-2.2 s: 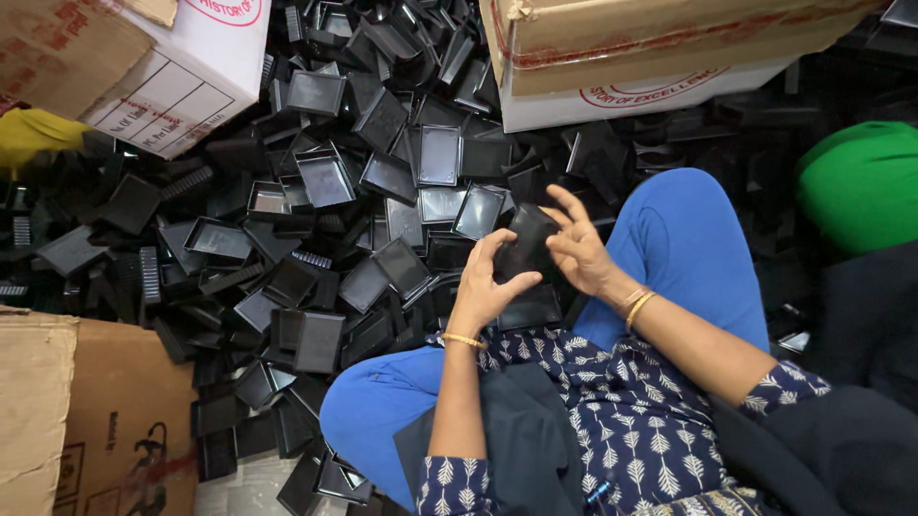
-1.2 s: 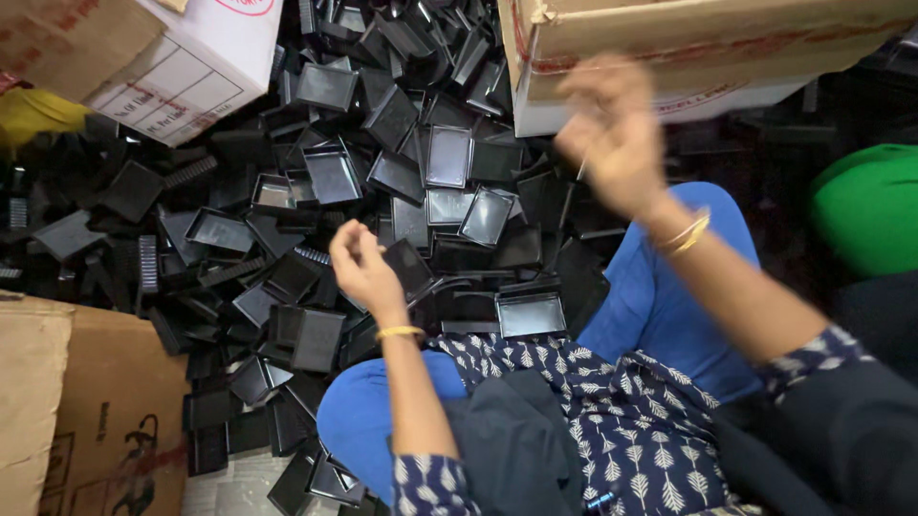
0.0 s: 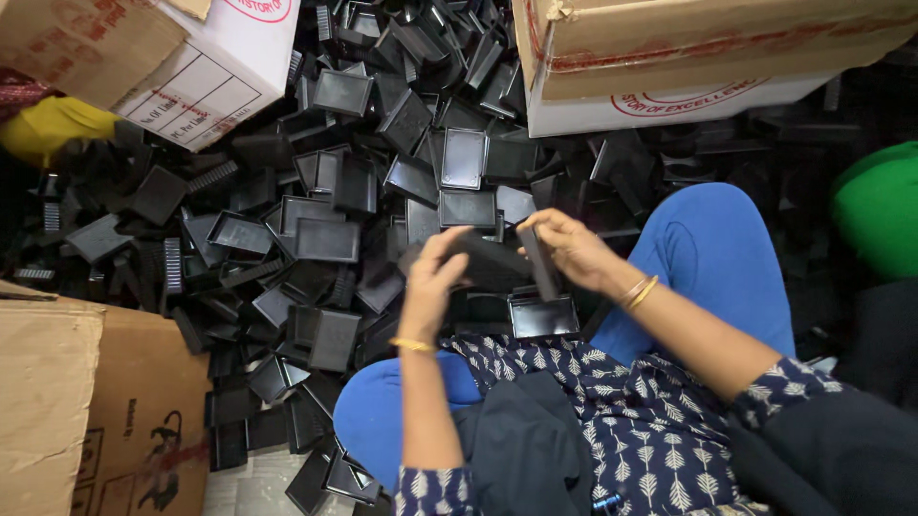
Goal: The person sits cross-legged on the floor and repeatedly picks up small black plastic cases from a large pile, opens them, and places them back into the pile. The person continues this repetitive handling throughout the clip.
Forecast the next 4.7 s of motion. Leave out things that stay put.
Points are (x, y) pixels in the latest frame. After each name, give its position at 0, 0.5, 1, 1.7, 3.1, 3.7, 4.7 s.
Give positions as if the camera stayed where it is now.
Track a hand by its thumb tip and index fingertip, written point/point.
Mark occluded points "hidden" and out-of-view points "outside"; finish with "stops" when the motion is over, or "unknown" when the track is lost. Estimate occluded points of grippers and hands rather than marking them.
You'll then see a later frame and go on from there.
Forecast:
black plastic case half: (538, 261) (538, 248) (534, 228) hidden hidden hidden hidden
black plastic case half: (485, 258) (526, 252) (528, 235) hidden hidden hidden hidden
black plastic case half: (468, 209) (468, 209) (468, 209) (468, 209) (515, 241) (518, 231) hidden
left hand: (462, 259)/(464, 232) (551, 271)/(519, 236) (524, 253)/(512, 230) (405, 257)/(382, 252) (502, 245)/(473, 216) (525, 257)/(503, 215) (402, 243)/(372, 233)
right hand: (538, 230)/(526, 225) (558, 222)/(528, 221) (565, 211)/(538, 204) (488, 236)/(486, 195) (528, 241)/(515, 202) (535, 242)/(525, 191) (497, 228)/(498, 189)

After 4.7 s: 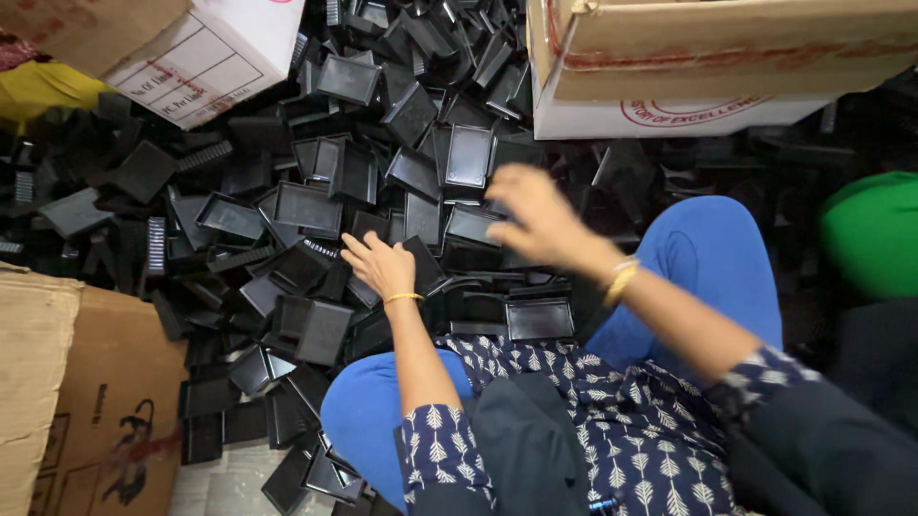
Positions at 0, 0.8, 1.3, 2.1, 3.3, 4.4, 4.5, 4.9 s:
black plastic case half: (473, 226) (547, 237) (532, 226) (530, 220) hidden hidden hidden hidden
black plastic case half: (422, 265) (432, 230) (519, 236) (525, 229) hidden hidden hidden hidden
black plastic case half: hidden hidden hidden (530, 254) (527, 242) (538, 232) (535, 233) (524, 223)
black plastic case half: hidden hidden hidden hidden (418, 220) (522, 240) (523, 240) (521, 232)
left hand: (398, 238)/(368, 225) (453, 241)/(416, 212) (532, 259)/(501, 216) (509, 248)/(499, 221) (443, 228)/(405, 212) (519, 279)/(512, 227) (524, 278)/(517, 228) (499, 253)/(494, 226)
right hand: (499, 228)/(502, 188) (532, 263)/(532, 213) (553, 238)/(557, 176) (547, 225)/(540, 199) (538, 266)/(536, 231) (552, 239)/(544, 181) (550, 234)/(546, 180) (547, 231)/(538, 206)

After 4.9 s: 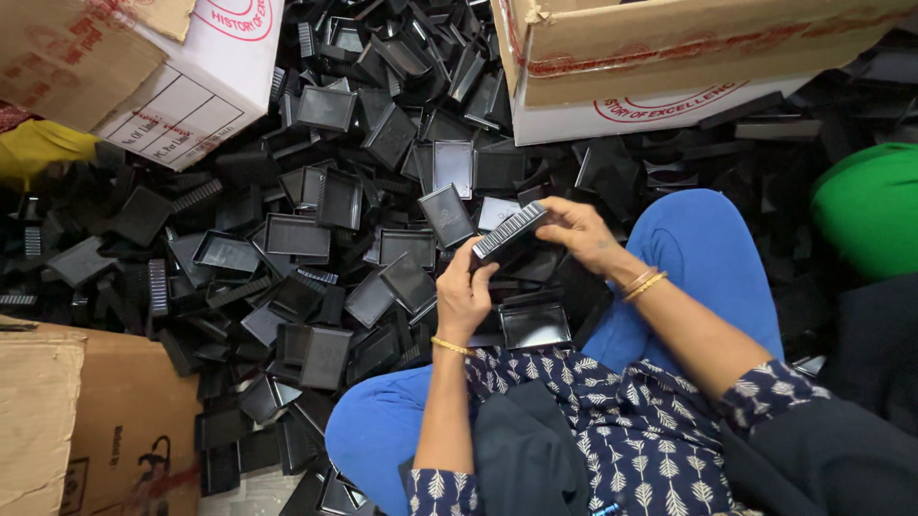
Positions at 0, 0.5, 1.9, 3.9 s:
black plastic case: (446, 215) (446, 215) (446, 215) (616, 36)
left hand: (489, 262)/(481, 237) (464, 272)/(459, 242) (412, 236)/(358, 230) (422, 252)/(405, 231)
right hand: (536, 236)/(525, 211) (531, 192)/(522, 153) unknown

